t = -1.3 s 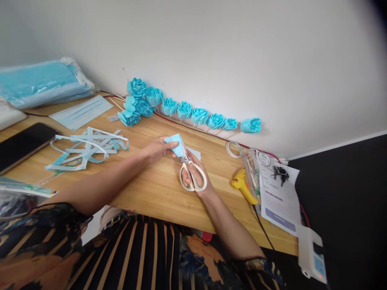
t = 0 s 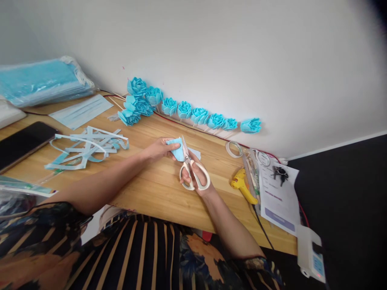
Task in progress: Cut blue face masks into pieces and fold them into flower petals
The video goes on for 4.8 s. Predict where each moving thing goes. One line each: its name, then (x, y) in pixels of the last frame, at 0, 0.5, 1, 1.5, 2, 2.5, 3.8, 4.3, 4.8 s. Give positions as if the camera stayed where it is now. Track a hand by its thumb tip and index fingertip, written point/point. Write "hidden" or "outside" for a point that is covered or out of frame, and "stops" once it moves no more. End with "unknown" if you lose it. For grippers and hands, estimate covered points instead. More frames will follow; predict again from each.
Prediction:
white-handled scissors: (190, 167) (191, 167) (191, 167) (191, 167) (195, 164) (197, 162) (207, 163) (215, 165) (222, 169)
folded blue mask piece: (177, 148) (177, 149) (177, 151) (178, 154) (176, 148) (173, 146) (168, 154) (172, 149) (183, 142)
left hand: (182, 146)/(183, 149) (181, 146)/(183, 149) (183, 148)/(183, 152) (184, 152)/(183, 155) (181, 145)/(178, 149) (179, 136)/(176, 143) (182, 144)/(177, 146) (178, 138)/(174, 140) (177, 136)/(173, 139)
right hand: (189, 160)/(183, 150) (189, 162)/(184, 150) (195, 162)/(182, 152) (195, 162)/(183, 150) (204, 160)/(186, 152) (205, 160)/(190, 148) (206, 168)/(205, 150) (214, 163)/(220, 152) (186, 147)/(185, 143)

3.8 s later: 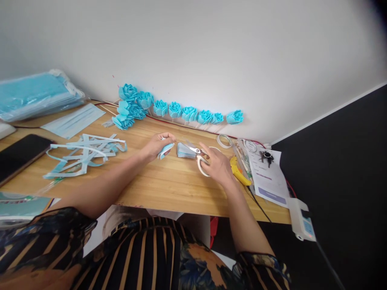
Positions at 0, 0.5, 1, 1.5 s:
white-handled scissors: (202, 156) (209, 158) (217, 160) (217, 160)
folded blue mask piece: (166, 150) (169, 145) (178, 137) (195, 137)
left hand: (178, 139)/(173, 142) (174, 134)/(170, 137) (173, 133)/(169, 136) (134, 131)/(134, 130)
right hand: (202, 159)/(199, 142) (208, 153)/(212, 143) (182, 142)/(180, 139) (196, 141)/(196, 143)

